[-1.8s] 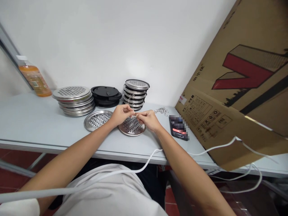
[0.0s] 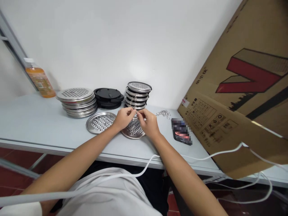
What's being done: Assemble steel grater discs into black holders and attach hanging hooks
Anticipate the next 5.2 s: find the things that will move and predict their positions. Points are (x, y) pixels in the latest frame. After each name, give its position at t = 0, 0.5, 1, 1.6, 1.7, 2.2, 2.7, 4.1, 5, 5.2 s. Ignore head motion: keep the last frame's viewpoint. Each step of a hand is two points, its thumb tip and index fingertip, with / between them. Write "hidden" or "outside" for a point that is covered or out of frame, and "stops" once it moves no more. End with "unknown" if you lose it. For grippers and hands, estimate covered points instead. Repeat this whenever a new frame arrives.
small metal hanging hook: hidden hidden hidden hidden hidden hidden hidden (155, 116) (143, 117) (144, 116)
left hand: (136, 110)/(132, 117) (135, 111)/(130, 118) (138, 110)/(131, 116) (139, 111)/(136, 116) (139, 112)/(136, 116) (136, 109)/(136, 110) (141, 116)/(140, 117) (136, 107)/(138, 113) (116, 120)/(119, 114) (103, 137)/(108, 117)
right hand: (138, 113)/(137, 115) (138, 113)/(137, 116) (141, 111)/(140, 114) (143, 110)/(145, 109) (143, 110)/(145, 109) (143, 110)/(145, 109) (142, 109)/(143, 108) (157, 117)/(157, 116) (145, 118)/(143, 119) (145, 117)/(143, 118)

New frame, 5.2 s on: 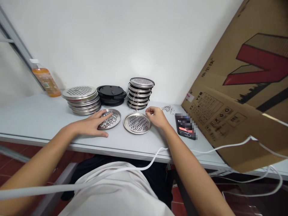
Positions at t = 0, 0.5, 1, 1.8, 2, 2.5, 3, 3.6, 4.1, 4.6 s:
perforated steel grater disc: (108, 119) (107, 119) (103, 111) (136, 110) (137, 113) (138, 121) stops
left hand: (107, 133)/(111, 114) (109, 131)/(110, 114) (96, 117)/(104, 108) (124, 94)/(141, 103) (128, 98)/(138, 104) (127, 131)/(133, 110) (126, 131)/(133, 112) (126, 133)/(134, 114) (126, 134)/(134, 116) (126, 134)/(134, 117)
right hand: (148, 113)/(146, 114) (148, 110)/(147, 110) (148, 110)/(147, 110) (138, 129)/(143, 97) (142, 129)/(143, 99) (143, 132)/(142, 104) (143, 134)/(139, 108) stops

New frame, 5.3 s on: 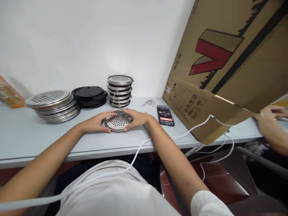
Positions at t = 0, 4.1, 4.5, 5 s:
small metal hanging hook: hidden (145, 114) (145, 114) (138, 112)
right hand: (125, 132)/(122, 108) (102, 117)/(98, 109) (146, 115)/(144, 111) (138, 113)/(140, 112)

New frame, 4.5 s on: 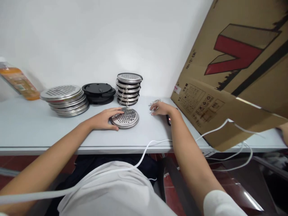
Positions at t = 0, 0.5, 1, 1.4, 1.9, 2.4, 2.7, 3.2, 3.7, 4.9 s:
perforated steel grater disc: (125, 121) (125, 121) (125, 121) (126, 121) (128, 114) (127, 119) (127, 119) (126, 119) (126, 119) hidden
perforated steel grater disc: (125, 118) (125, 118) (125, 118) (125, 117) (126, 111) (126, 115) stops
round black plastic holder: (98, 89) (98, 89) (98, 89) (98, 89) (98, 89) (98, 89) (98, 89) (102, 88) hidden (139, 108)
small metal hanging hook: (152, 112) (145, 110) (145, 108) (141, 108) (138, 108) (144, 108) stops
left hand: (118, 130)/(124, 112) (119, 130)/(124, 112) (119, 130)/(124, 112) (118, 130)/(124, 112) (120, 118)/(122, 111) (120, 128)/(123, 116) (118, 120)/(121, 114) (112, 88)/(103, 81) unknown
right hand: (154, 114)/(151, 110) (146, 111)/(147, 111) (143, 106)/(147, 104) (140, 109)/(142, 107) (139, 106)/(141, 105) (145, 109)/(145, 108) (143, 105)/(146, 98) (140, 105)/(142, 99) (140, 105)/(141, 101) (146, 99)/(142, 93)

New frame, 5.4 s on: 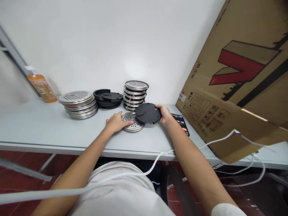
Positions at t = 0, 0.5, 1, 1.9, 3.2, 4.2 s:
perforated steel grater disc: (133, 125) (124, 122) (123, 117) (119, 112) (115, 109) (128, 112)
perforated steel grater disc: (132, 121) (124, 119) (123, 114) (119, 110) (115, 107) (128, 110)
round black plastic holder: (148, 113) (148, 110) (148, 106) (144, 104) (147, 98) (140, 113)
left hand: (133, 122)/(123, 113) (123, 113)/(119, 108) (116, 107)/(118, 105) (112, 103)/(110, 100) (106, 100)/(105, 99) (120, 102)/(121, 103)

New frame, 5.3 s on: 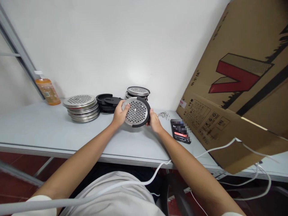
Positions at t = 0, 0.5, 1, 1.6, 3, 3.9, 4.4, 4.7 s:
perforated steel grater disc: (135, 112) (127, 105) (132, 116) (142, 131) (144, 140) stops
round black plastic holder: (142, 113) (136, 106) (136, 122) (143, 127) (144, 131) stops
small metal hanging hook: hidden (150, 121) (150, 116) (145, 116) (142, 119) (139, 119) (139, 115) (139, 115)
left hand: (130, 103)/(129, 103) (123, 100)/(119, 94) (133, 112)/(128, 105) (138, 138)/(143, 126) (142, 119)/(141, 117) (142, 120)/(140, 120) (138, 112)/(136, 113) (140, 114)/(138, 115)
right hand: (152, 108)/(146, 123) (150, 118)/(152, 119) (149, 116)/(148, 112) (145, 115)/(147, 113) (142, 115)/(143, 115) (140, 116)/(141, 117) stops

